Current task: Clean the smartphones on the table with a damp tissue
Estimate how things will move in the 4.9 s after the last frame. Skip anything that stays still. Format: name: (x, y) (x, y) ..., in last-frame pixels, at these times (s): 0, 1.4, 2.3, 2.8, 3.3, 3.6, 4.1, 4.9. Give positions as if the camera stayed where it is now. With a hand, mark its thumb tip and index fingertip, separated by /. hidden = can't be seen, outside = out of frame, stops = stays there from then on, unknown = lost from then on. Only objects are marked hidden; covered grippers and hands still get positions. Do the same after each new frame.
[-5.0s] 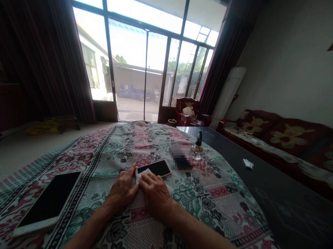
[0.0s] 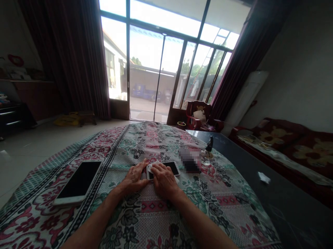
white tissue: (155, 167) (169, 169) (162, 168) (166, 168) (155, 175) (172, 174) (160, 165) (154, 175)
right hand: (154, 177)/(149, 169) (170, 174)/(167, 167) (160, 175)/(157, 169) (163, 176)/(162, 168) (150, 187)/(148, 178) (169, 177)/(167, 177) (154, 174)/(153, 168) (156, 188)/(148, 182)

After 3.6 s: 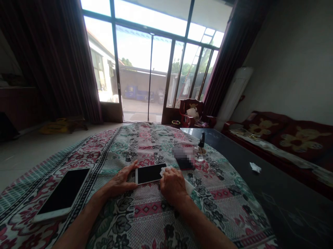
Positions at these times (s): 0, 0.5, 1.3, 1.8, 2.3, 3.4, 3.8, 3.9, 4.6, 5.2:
white tissue: (165, 173) (153, 166) (146, 177) (145, 171) (154, 174) (153, 167) (158, 166) (160, 166) (144, 169) (150, 166)
right hand: (162, 176)/(161, 177) (147, 175)/(146, 169) (149, 189)/(141, 185) (143, 182)/(137, 178) (156, 186)/(148, 180) (149, 176)/(146, 170) (157, 172)/(153, 171) (160, 171)/(156, 170) (139, 183)/(136, 173) (144, 178)/(143, 169)

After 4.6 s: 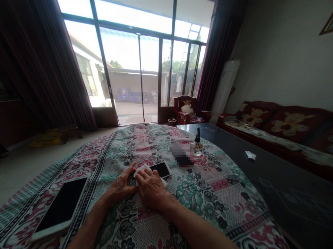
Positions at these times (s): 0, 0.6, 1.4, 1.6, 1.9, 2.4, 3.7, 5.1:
white tissue: (144, 171) (149, 167) (145, 169) (148, 166) (148, 167) (149, 167) (144, 169) (156, 173)
right hand: (139, 185)/(136, 176) (144, 180)/(142, 171) (142, 178)/(139, 175) (142, 177)/(140, 172) (142, 176)/(141, 173) (145, 177)/(143, 174) (142, 177)/(140, 175) (155, 184)/(149, 183)

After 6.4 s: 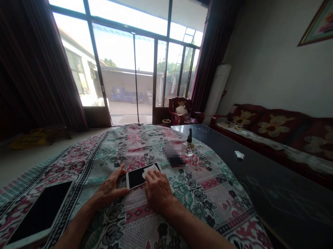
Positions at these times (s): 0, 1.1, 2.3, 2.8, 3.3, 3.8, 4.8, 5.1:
white tissue: (150, 171) (152, 168) (160, 167) (148, 166) (144, 166) (147, 166) (130, 172) (137, 171)
small white smartphone: (144, 176) (143, 176) (140, 178) (137, 179) (137, 179) (138, 179) (143, 179) (142, 179)
left hand: (127, 187)/(126, 164) (130, 188)/(129, 166) (131, 190)/(132, 170) (125, 195)/(125, 171) (126, 194)/(125, 172) (129, 194)/(125, 175) (127, 194)/(129, 176) (127, 194)/(128, 176)
right hand: (145, 182)/(144, 176) (149, 177)/(146, 171) (163, 171)/(155, 165) (150, 171)/(145, 166) (144, 171)/(141, 172) (148, 171)/(143, 172) (131, 181)/(127, 180) (138, 176)/(135, 178)

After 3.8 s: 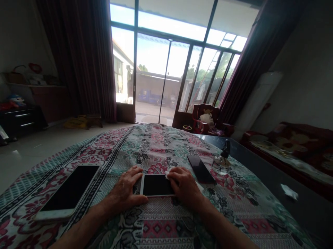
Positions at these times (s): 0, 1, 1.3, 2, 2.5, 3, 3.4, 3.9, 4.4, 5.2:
white tissue: (171, 173) (153, 174) (160, 175) (157, 173) (164, 173) (192, 199) (198, 200) (199, 214) (198, 216) (209, 241)
small white smartphone: (159, 185) (164, 186) (163, 187) (163, 187) (163, 187) (164, 187) (165, 187) (166, 188) (166, 191) (166, 192)
left hand: (147, 199)/(145, 176) (145, 198)/(149, 178) (145, 198)/(149, 178) (145, 198)/(149, 178) (146, 198)/(148, 177) (146, 198)/(148, 177) (145, 198)/(148, 176) (146, 198)/(149, 177) (143, 203)/(151, 180) (144, 204)/(151, 180)
right hand: (171, 178)/(166, 179) (153, 186)/(148, 182) (161, 182)/(157, 183) (156, 188)/(152, 184) (164, 183)/(159, 184) (179, 177)/(177, 184) (186, 176)/(185, 184) (189, 184)/(184, 188) (191, 185)/(184, 184) (194, 203)/(186, 205)

